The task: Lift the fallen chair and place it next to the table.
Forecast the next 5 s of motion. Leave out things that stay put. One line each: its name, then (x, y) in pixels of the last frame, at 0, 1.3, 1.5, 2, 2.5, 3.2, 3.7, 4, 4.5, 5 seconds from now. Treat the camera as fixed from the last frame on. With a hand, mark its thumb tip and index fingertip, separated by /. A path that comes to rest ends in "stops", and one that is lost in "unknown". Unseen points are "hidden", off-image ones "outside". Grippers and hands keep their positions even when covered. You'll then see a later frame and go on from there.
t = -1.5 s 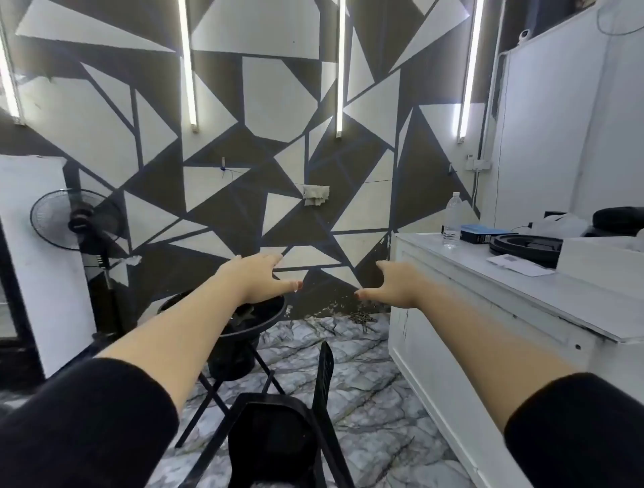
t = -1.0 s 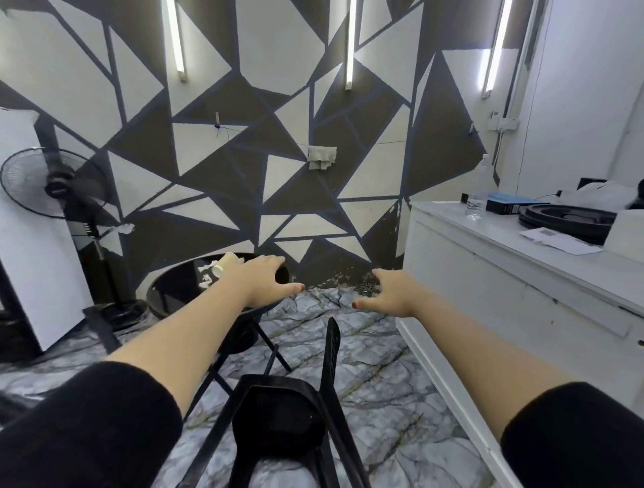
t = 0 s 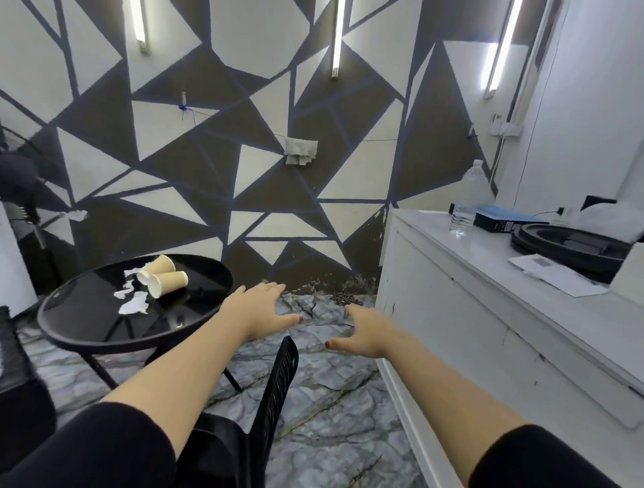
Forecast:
black plastic chair: (236, 453) (236, 453) (236, 453) (236, 453) (230, 452) (234, 444) (235, 439) (233, 431) (220, 425) (228, 475)
left hand: (302, 316)/(285, 280) (281, 323)/(266, 309) (279, 328)/(263, 315) (283, 363)/(266, 356) (278, 385)/(271, 375) (272, 383)/(269, 373) (274, 389)/(275, 375) (269, 394)/(270, 378) (271, 361)/(270, 348) (270, 363)/(267, 347)
right hand: (322, 342)/(340, 305) (302, 326)/(306, 315) (300, 330)/(301, 321) (291, 356)/(288, 347) (280, 376)/(279, 362) (285, 354)/(289, 338) (308, 338)/(308, 330) (308, 329)/(305, 327) (295, 323)/(294, 318) (273, 344)/(272, 336)

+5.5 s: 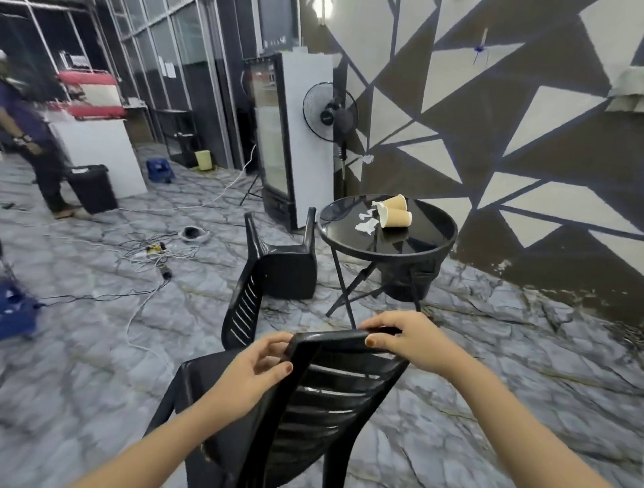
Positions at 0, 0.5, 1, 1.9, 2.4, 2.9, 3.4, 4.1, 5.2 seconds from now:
black plastic chair: (272, 428) outside outside outside (73, 464) (97, 388) (116, 359) (201, 293) (337, 259)
left hand: (288, 367)/(295, 344) (124, 474)/(125, 453) outside outside outside outside outside (180, 226)/(171, 222) (304, 228)/(300, 223)
right hand: (364, 338)/(355, 326) (267, 417)/(257, 404) (162, 487)/(157, 484) (173, 407)/(185, 370) (152, 308)/(185, 274) (160, 266)/(157, 251) (196, 259)/(193, 254) (300, 245)/(297, 243) (429, 236)/(415, 238)

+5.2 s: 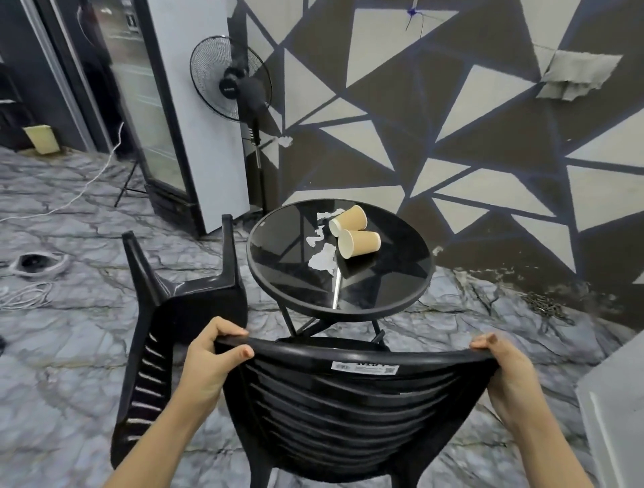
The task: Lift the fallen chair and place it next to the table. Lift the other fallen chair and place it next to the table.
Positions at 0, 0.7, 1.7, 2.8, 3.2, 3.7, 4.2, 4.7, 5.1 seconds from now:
black plastic chair: (347, 428) outside outside outside outside outside stops
left hand: (257, 354)/(245, 340) (234, 459)/(226, 431) (268, 413)/(253, 402) (262, 396)/(248, 383) (265, 412)/(249, 405) (295, 438)/(238, 362) (192, 450)/(69, 258) unknown
right hand: (485, 331)/(471, 345) (489, 451)/(492, 454) outside (495, 432)/(491, 419) (491, 427)/(483, 412) (495, 428)/(491, 383) (463, 350)/(466, 221) unknown

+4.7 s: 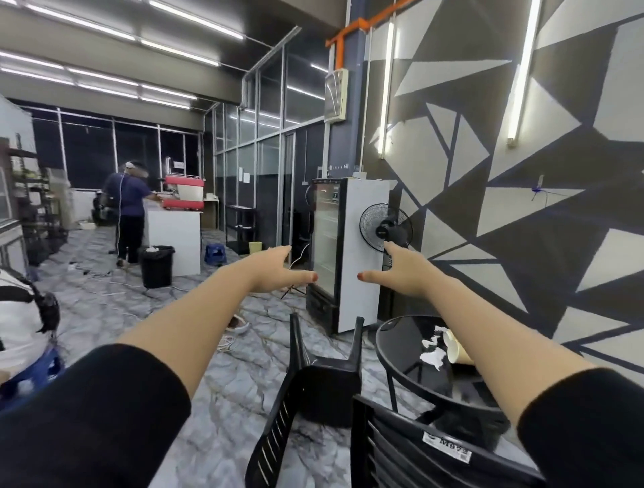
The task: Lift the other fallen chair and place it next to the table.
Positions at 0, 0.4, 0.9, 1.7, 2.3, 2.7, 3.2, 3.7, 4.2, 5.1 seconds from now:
left hand: (318, 276)/(293, 243) (238, 259)/(226, 231) (208, 261)/(203, 238) (239, 247)/(233, 231) (231, 229)/(229, 216) (234, 225)/(233, 216) (262, 223)/(263, 213) (289, 218)/(292, 209) (315, 217)/(323, 209) (319, 233)/(339, 227)
right hand: (356, 274)/(383, 240) (266, 258)/(303, 226) (234, 258)/(275, 231) (254, 244)/(276, 230) (244, 230)/(262, 221) (251, 230)/(272, 221) (279, 227)/(296, 219) (303, 220)/(319, 210) (324, 221)/(342, 213) (316, 239)/(333, 232)

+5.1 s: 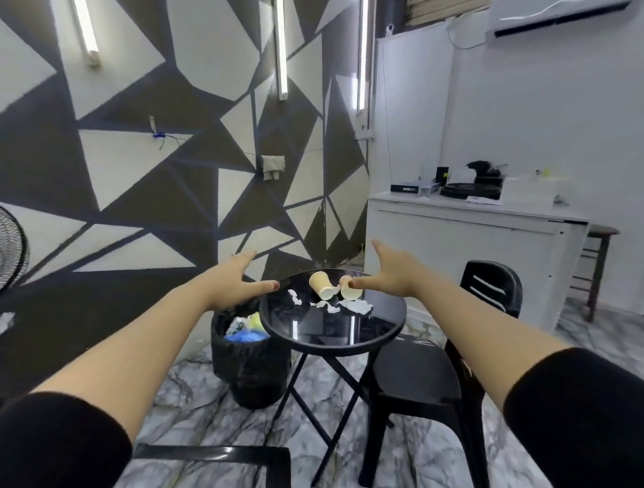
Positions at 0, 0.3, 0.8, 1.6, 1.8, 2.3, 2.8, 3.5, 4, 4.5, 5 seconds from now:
black plastic chair: (267, 468) (267, 468) (267, 468) (267, 468) outside outside outside outside outside outside outside
left hand: (279, 284)/(256, 247) (327, 310)/(302, 272) (367, 392)/(347, 353) outside outside outside outside outside outside outside outside
right hand: (345, 282)/(371, 237) (400, 312)/(417, 270) (428, 412)/(446, 371) outside outside outside outside outside outside outside outside

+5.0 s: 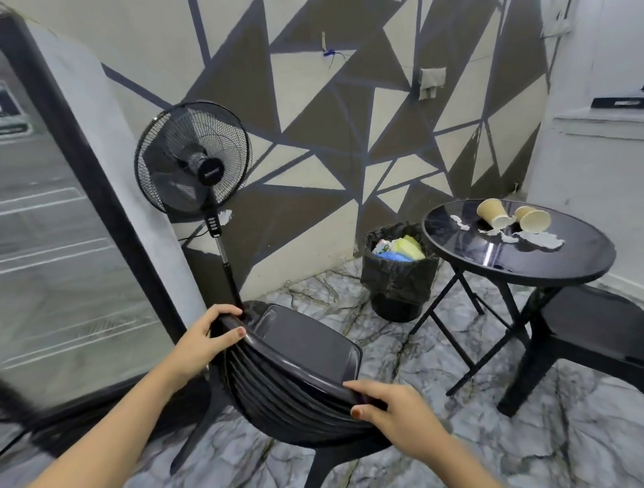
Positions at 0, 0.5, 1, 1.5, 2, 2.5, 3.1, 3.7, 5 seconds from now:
black plastic chair: (297, 397) (285, 458) (297, 487) outside (405, 436) (425, 391) (392, 358) (392, 312) (407, 249)
left hand: (243, 329)/(244, 317) (187, 456)/(179, 448) outside/(204, 477) outside/(209, 478) (313, 375)/(312, 359) (370, 321)/(361, 312) (298, 303)/(304, 294) (329, 239)/(322, 242) (376, 217)/(377, 214)
right hand: (349, 407)/(339, 382) (321, 417)/(309, 394) (375, 449)/(376, 422) outside/(407, 476) (520, 459)/(506, 435) (538, 399)/(524, 380) (449, 319)/(445, 307) (454, 273)/(447, 264) (489, 256)/(495, 249)

